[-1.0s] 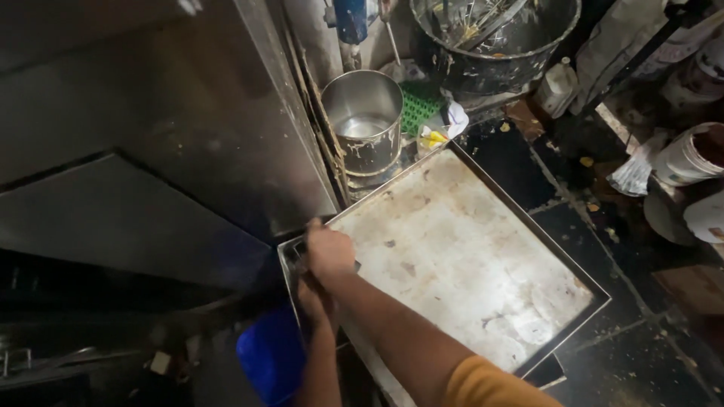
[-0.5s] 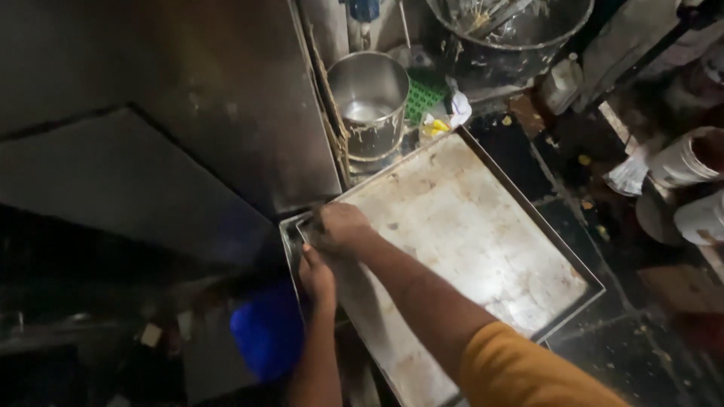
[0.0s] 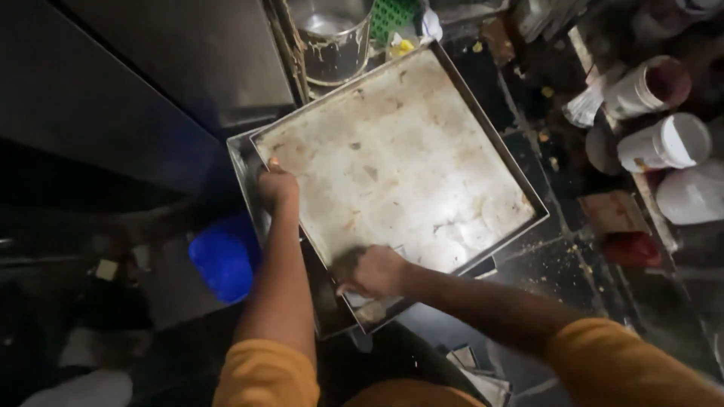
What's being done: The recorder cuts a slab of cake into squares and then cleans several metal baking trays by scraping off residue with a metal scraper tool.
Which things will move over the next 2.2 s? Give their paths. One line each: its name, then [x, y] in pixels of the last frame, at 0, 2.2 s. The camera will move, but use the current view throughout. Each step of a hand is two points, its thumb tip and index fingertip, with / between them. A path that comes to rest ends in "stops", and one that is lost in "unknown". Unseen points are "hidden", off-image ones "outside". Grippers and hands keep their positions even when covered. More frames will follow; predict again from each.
flat metal scraper: [348, 280] [375, 281]
left hand: [273, 159]/[270, 169] [300, 162]/[299, 171]
right hand: [337, 290]/[338, 274] [387, 297]/[391, 284]

